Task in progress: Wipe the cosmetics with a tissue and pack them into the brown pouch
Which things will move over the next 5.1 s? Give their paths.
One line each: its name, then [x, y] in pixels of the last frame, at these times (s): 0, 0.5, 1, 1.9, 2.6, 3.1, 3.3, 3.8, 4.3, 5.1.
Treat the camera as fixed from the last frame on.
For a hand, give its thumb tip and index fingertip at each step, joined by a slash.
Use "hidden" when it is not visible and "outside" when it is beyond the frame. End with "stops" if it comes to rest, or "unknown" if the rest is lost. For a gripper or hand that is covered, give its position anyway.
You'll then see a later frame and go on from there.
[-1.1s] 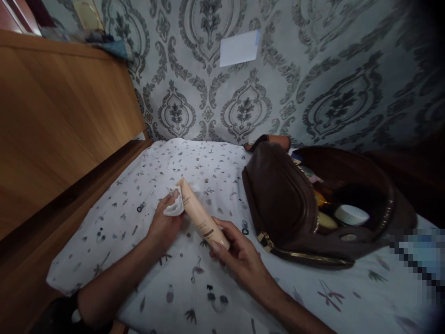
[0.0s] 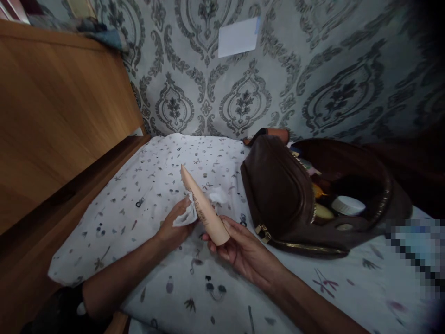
peach cosmetic tube: [204, 208] [201, 210] [205, 197] [239, 204] [243, 209] [252, 204] [238, 205] [207, 219] [209, 221] [199, 224]
white tissue: [187, 213] [182, 213] [204, 224] [201, 240] [199, 244] [204, 237] [202, 227] [187, 211] [203, 233] [167, 198]
left hand: [194, 199]/[201, 202] [188, 193]/[198, 198] [215, 231]/[218, 216] [215, 221]/[220, 222] [211, 213]/[217, 249] [219, 223]/[215, 231] [212, 219]/[206, 223] [194, 201]/[195, 201] [212, 221]/[206, 205] [169, 184]/[170, 182]
right hand: [222, 220]/[213, 221] [220, 222]/[209, 221] [219, 224]/[213, 216] [236, 212]/[225, 209] [219, 232]/[223, 213] [220, 229]/[223, 201] [218, 233]/[217, 211] [209, 251]/[203, 214] [214, 248]/[208, 212] [209, 252]/[204, 216]

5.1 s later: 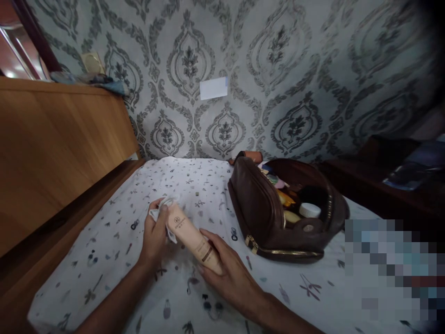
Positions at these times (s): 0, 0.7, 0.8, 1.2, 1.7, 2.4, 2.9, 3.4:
peach cosmetic tube: [193, 239] [183, 231] [188, 238] [192, 245] [179, 237] [249, 195] [285, 177] [275, 178]
white tissue: [163, 215] [221, 245] [208, 242] [164, 216] [182, 221] [213, 229] [216, 236] [218, 239]
left hand: [165, 202]/[165, 201] [221, 270]/[221, 244] [216, 261]/[210, 238] [173, 207]/[164, 222] unknown
right hand: [204, 267]/[197, 231] [205, 258]/[199, 248] [204, 260]/[199, 248] [201, 264]/[195, 240] [197, 268]/[197, 248] [275, 223]/[271, 219] [301, 186]/[309, 179] [288, 197]/[294, 188]

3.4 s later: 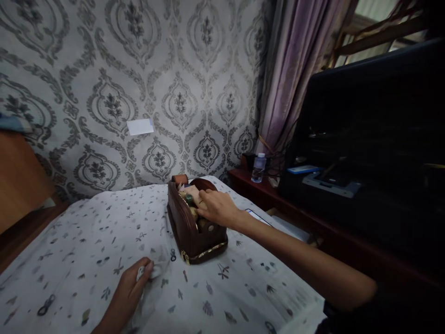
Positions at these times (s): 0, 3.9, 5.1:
peach cosmetic tube: [193, 195] [235, 203] [235, 203]
left hand: [154, 261]/[148, 279] [186, 172]/[184, 169] [194, 175]/[195, 172]
right hand: [197, 209]/[201, 201] [195, 182]/[196, 178] [196, 182]/[195, 179]

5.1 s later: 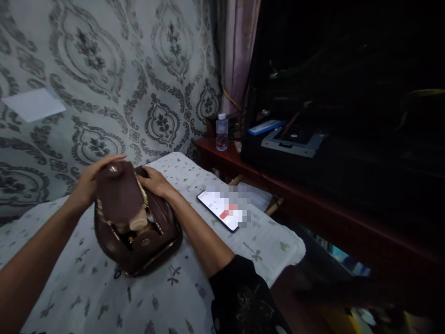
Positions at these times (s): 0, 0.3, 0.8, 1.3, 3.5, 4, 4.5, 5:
brown leather pouch: [137, 223] [137, 221] [136, 226] [128, 226] [132, 218] stops
left hand: [119, 168]/[125, 162] [121, 180]/[131, 166] [119, 198]/[138, 179] [117, 210]/[134, 185] [114, 168]/[107, 174] [138, 169]/[129, 169] [142, 171]/[134, 171] [135, 161]/[125, 164]
right hand: [128, 175]/[134, 170] [132, 177]/[136, 169] [152, 192]/[146, 183] [126, 248]/[131, 207] [125, 253]/[131, 211] stops

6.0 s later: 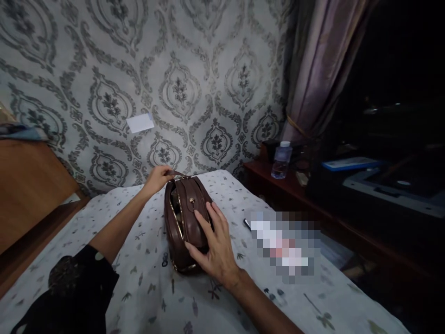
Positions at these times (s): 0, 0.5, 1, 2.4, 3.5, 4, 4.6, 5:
left hand: [174, 176]/[173, 178] [177, 179]/[178, 181] [192, 171]/[190, 175] [181, 193]/[178, 198] [173, 202]/[175, 203] [187, 219]/[176, 232] [204, 241]/[201, 255] [208, 236]/[207, 247]
right hand: [190, 239]/[194, 212] [190, 242]/[192, 214] [189, 244]/[192, 215] [189, 240]/[202, 209] [192, 243]/[211, 209] [194, 242]/[212, 208] [202, 241]/[218, 208] [199, 242]/[218, 209]

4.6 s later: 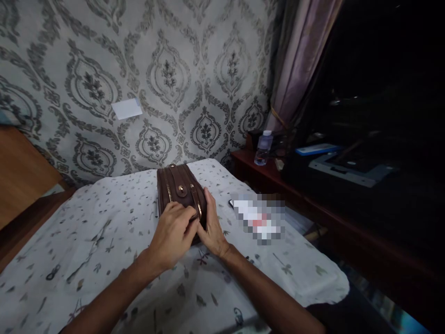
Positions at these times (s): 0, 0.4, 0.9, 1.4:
left hand: [194, 216]/[192, 228] [198, 212]/[197, 222] [184, 217]/[191, 219] [170, 200]/[167, 208]
right hand: [192, 218]/[206, 189] [190, 219]/[207, 190] [189, 219]/[206, 189] [183, 227]/[206, 189]

